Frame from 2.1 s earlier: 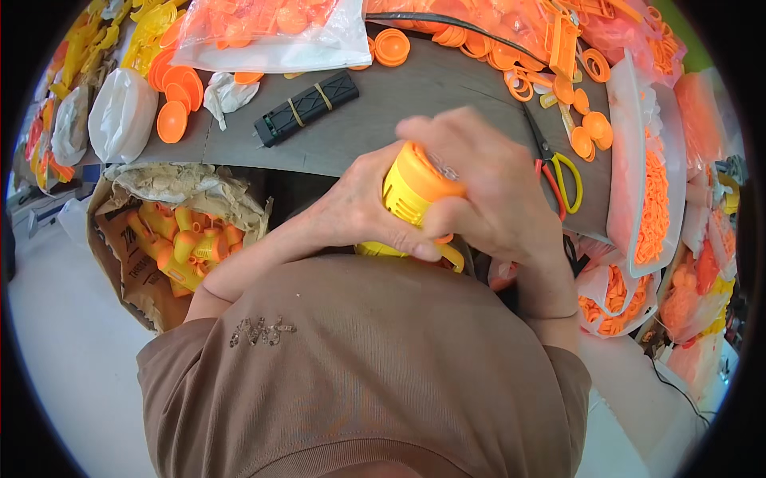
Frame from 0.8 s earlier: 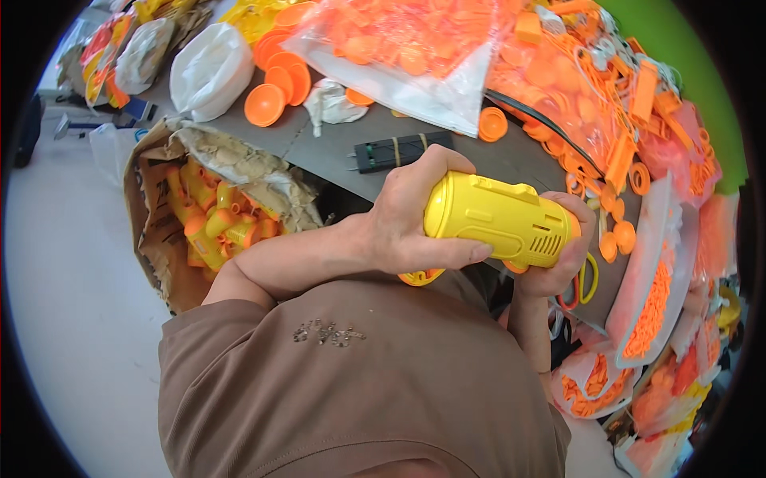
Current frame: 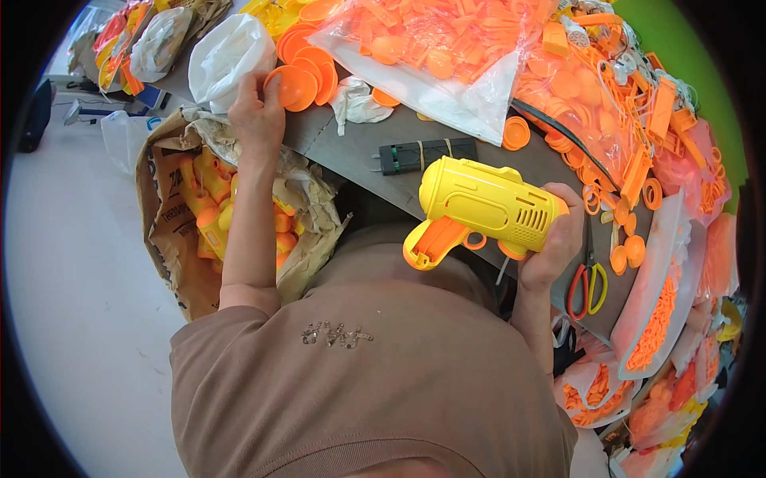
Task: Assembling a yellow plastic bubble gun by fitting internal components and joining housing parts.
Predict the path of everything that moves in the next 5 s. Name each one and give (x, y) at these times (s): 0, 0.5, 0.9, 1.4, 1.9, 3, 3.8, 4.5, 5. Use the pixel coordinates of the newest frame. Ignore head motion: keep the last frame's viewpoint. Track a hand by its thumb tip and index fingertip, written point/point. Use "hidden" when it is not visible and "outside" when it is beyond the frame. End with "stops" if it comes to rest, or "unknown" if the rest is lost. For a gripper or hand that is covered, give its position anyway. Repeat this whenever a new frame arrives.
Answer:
yellow bubble gun: (485, 206) (511, 212) (488, 239) (457, 319) (500, 216) (500, 229) (493, 227) (499, 236) (505, 222)
orange dome cap: (291, 88) (431, 166) (430, 201) (393, 301) (420, 197) (438, 210) (427, 235) hidden hidden
small orange top sight piece: hidden hidden hidden hidden hidden (389, 70) (488, 192) (497, 206) (516, 192)
left hand: (280, 78)/(271, 76) (432, 176)/(435, 141) (432, 207)/(468, 162) (474, 230)/(505, 255) (451, 101)/(499, 157) (376, 87)/(367, 84) (470, 210)/(457, 203) (481, 263)/(504, 196) (492, 251)/(521, 191)
right hand: (566, 218)/(552, 186) (589, 253)/(581, 206) (561, 272)/(557, 221) (491, 365)/(517, 328) (583, 263)/(586, 196) (554, 242)/(555, 208) (535, 207)/(534, 188) (538, 221)/(537, 208) (571, 214)/(550, 207)

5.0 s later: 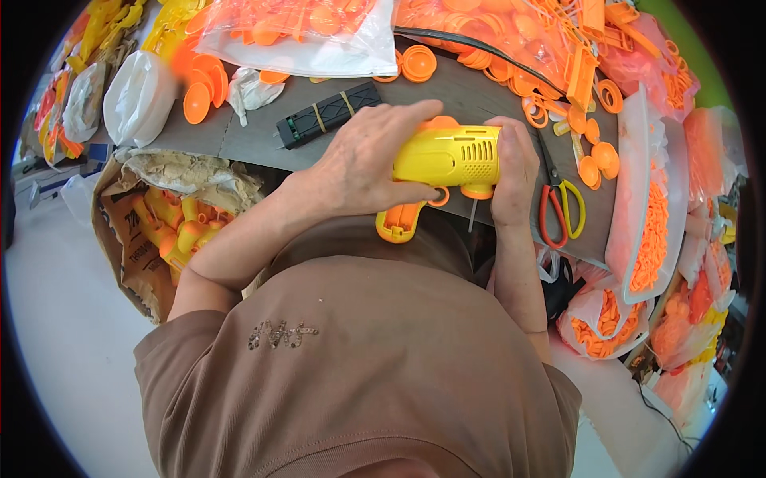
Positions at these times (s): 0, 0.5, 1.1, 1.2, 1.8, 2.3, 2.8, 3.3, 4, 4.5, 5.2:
yellow bubble gun: (436, 158) (449, 157) (449, 160) (451, 159) (457, 154) (465, 146) (456, 136) (456, 136) (441, 138) (448, 148) (454, 135)
orange dome cap: hidden (393, 151) (394, 151) (395, 150) (394, 145) (400, 134) (398, 131) (396, 127) (393, 138) (390, 133) (386, 125)
small orange top sight piece: (440, 123) (456, 125) (463, 130) (464, 131) (461, 122) (466, 115) (466, 116) (466, 116) (462, 115) (464, 119) (459, 101)
orange oval trim frame: hidden hidden hidden hidden (544, 112) (572, 119) (477, 153) (445, 184) (431, 150) (435, 151) (429, 131)
yellow Bubble sticker: hidden hidden (566, 123) (566, 123) (566, 123) (566, 123) (566, 123) (566, 123) (566, 123) (566, 123) (567, 141)
left hand: (429, 193)/(437, 118) (429, 182)/(422, 124) (432, 186)/(427, 127) (432, 184)/(427, 121) (434, 180)/(427, 112) (441, 172)/(440, 107) (452, 162)/(446, 168) (417, 190)/(412, 184) (422, 146)/(423, 116) (415, 154)/(418, 108) (421, 147)/(415, 96)
right hand: (511, 129)/(486, 130) (508, 142)/(508, 139) (447, 197)/(457, 130) (469, 173)/(482, 116) (544, 114)/(545, 106) (592, 123)/(586, 117) (510, 168)/(500, 151) (449, 200)/(448, 167) (452, 167)/(447, 136) (478, 165)/(491, 128) (569, 154)/(578, 152)

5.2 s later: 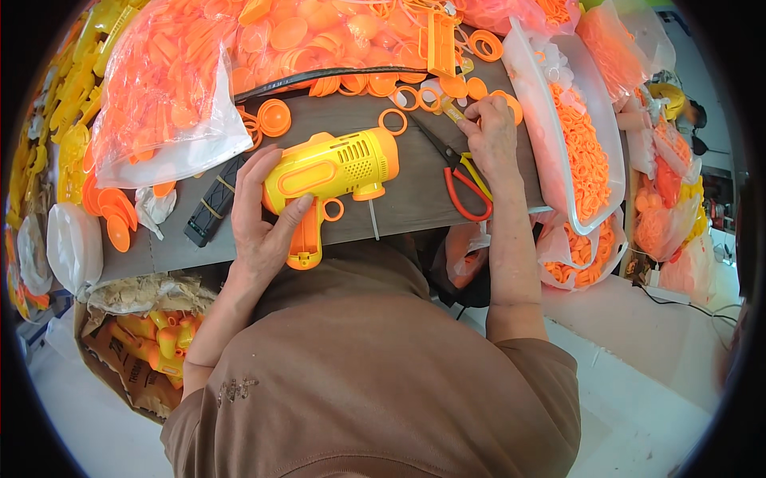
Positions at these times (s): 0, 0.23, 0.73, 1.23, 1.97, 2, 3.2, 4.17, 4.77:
yellow bubble gun: (332, 168) (331, 169) (320, 178) (320, 178) (320, 178) (320, 178) (323, 168) (315, 170) (315, 171)
orange dome cap: (268, 191) (266, 193) hidden hidden (269, 211) (269, 211) (263, 176) hidden hidden
small orange top sight piece: (320, 137) (320, 138) (313, 141) (306, 145) hidden hidden (316, 138) stops
yellow Bubble sticker: (454, 112) (453, 118) (366, 112) (346, 123) (306, 139) (305, 138) (357, 155) (309, 178) (308, 182)
yellow Bubble sticker: hidden hidden (368, 134) (279, 167) (280, 174) (279, 172) hidden hidden hidden
white sticker backing strip: hidden hidden (359, 178) (343, 173) (319, 159) (326, 155) hidden hidden hidden
left hand: (306, 196)/(279, 154) (306, 203)/(273, 158) (367, 152)/(365, 120) (277, 140)/(289, 142) (280, 139)/(289, 143) (278, 139)/(287, 143) (291, 249)/(279, 238) (291, 237)/(281, 233) (281, 237)/(279, 234)
right hand: (463, 123)/(472, 116) (462, 122)/(472, 118) (384, 124)/(383, 99) (366, 119)/(361, 104) (360, 136)/(348, 117) (364, 135)/(351, 115) (384, 157)/(379, 132) (340, 179)/(330, 154) (345, 188)/(333, 155)

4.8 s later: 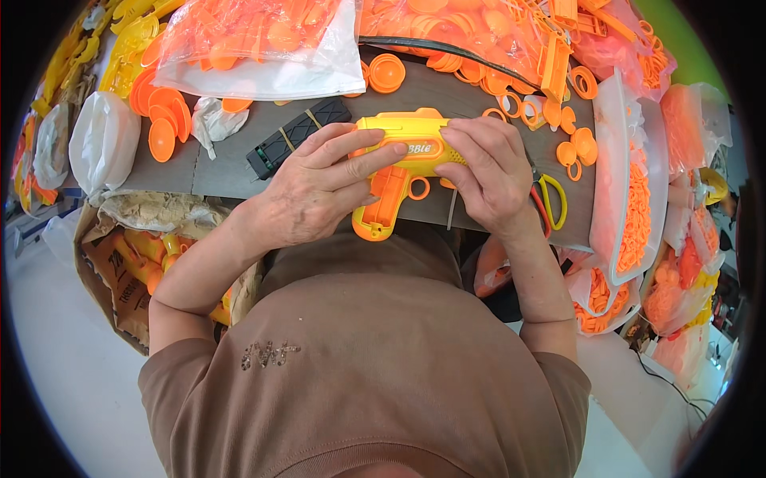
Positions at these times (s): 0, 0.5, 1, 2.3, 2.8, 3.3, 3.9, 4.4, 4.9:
yellow bubble gun: (414, 141) (413, 143) (422, 143) (426, 146) (438, 145) (438, 145) (438, 145) (442, 142) (430, 138)
orange dome cap: hidden hidden (352, 137) (504, 136) (500, 138) (500, 138) (500, 138) (502, 136) (494, 140)
orange oval trim frame: hidden hidden hidden hidden hidden hidden hidden (512, 14) (542, 36)
yellow Bubble sticker: hidden hidden hidden hidden hidden (369, 162) (365, 110) (402, 91) (400, 85)
white sticker backing strip: hidden hidden (521, 154) (448, 127) (558, 126) (555, 133) (551, 141) stops
left hand: (355, 195)/(355, 192) (355, 195)/(355, 194) (362, 195)/(354, 189) (335, 178)/(328, 186) (353, 161)/(363, 159) (365, 192)/(371, 160) (363, 153)/(378, 128) (402, 161)/(406, 108) (396, 160)/(402, 105)
right hand: (441, 168)/(445, 133) (436, 180)/(434, 142) (487, 158)/(501, 121) (435, 146)/(422, 103) (553, 134)/(559, 105) (513, 21)/(524, 17) (504, 23)/(515, 25) (493, 17)/(506, 18) (558, 52)/(555, 53)

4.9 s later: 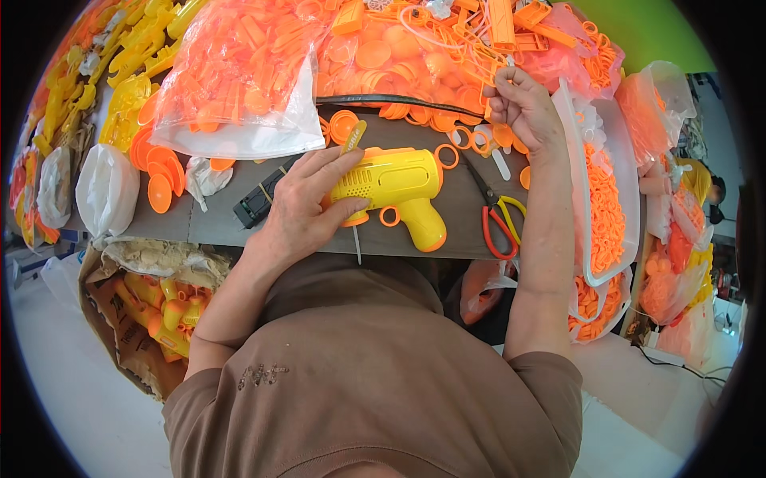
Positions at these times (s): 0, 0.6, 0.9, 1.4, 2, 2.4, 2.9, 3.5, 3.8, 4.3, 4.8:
orange oval trim frame: (481, 66) (409, 175) (399, 179) (402, 179) stops
yellow Bubble sticker: (354, 136) (361, 127) (370, 126) (367, 118) (395, 172) (454, 162) (411, 177) (407, 178) stops
left hand: (358, 202)/(357, 154) (369, 198)/(364, 144) (382, 182)/(372, 144) (374, 173)/(372, 139) (377, 204)/(389, 188) (365, 212)/(383, 182) (361, 214)/(385, 185) (363, 214)/(393, 182) (362, 213)/(396, 183) (360, 217)/(392, 186) (371, 214)/(386, 151)
right hand: (498, 77)/(495, 79) (443, 191)/(431, 178) (439, 199)/(426, 182) (435, 176)/(426, 155) (421, 181)/(407, 164) (468, 171)/(471, 131) (432, 183)/(435, 135) (421, 187)/(429, 137) (421, 188)/(431, 138) (426, 170)/(422, 152) (429, 172)/(426, 144)

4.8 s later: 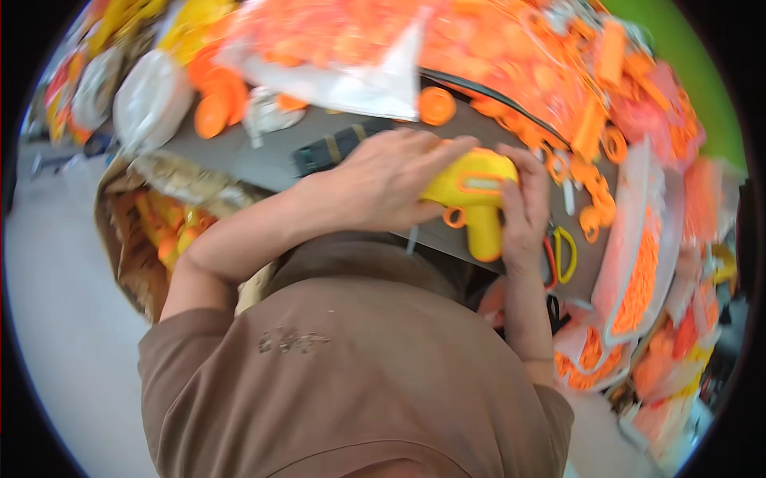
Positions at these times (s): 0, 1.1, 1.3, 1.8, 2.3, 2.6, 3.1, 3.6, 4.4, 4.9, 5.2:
yellow bubble gun: (457, 177) (177, 237) (188, 231) (187, 257) hidden hidden hidden hidden hidden hidden hidden
orange oval trim frame: (481, 184) (149, 239) (162, 234) hidden hidden hidden hidden hidden hidden hidden hidden
yellow Bubble sticker: (481, 184) (149, 239) (162, 234) hidden hidden hidden hidden hidden hidden hidden hidden
left hand: (437, 205)/(474, 147) (157, 241)/(163, 231) (169, 237)/(169, 231) (277, 240)/(259, 217) (270, 238)/(262, 218) (212, 230)/(191, 210) (224, 242)/(199, 222) (287, 221)/(284, 215) (189, 220)/(170, 208) (168, 258)/(154, 235) (181, 229)/(158, 222)
right hand: (506, 182)/(510, 153) (301, 254)/(285, 180) (309, 248)/(292, 184) (357, 241)/(338, 199) (374, 243)/(370, 207) (375, 240)/(373, 208) (373, 234)/(373, 205) (394, 225)/(387, 204) (402, 211)/(392, 199) (413, 202)/(407, 197) (414, 200)/(408, 195)

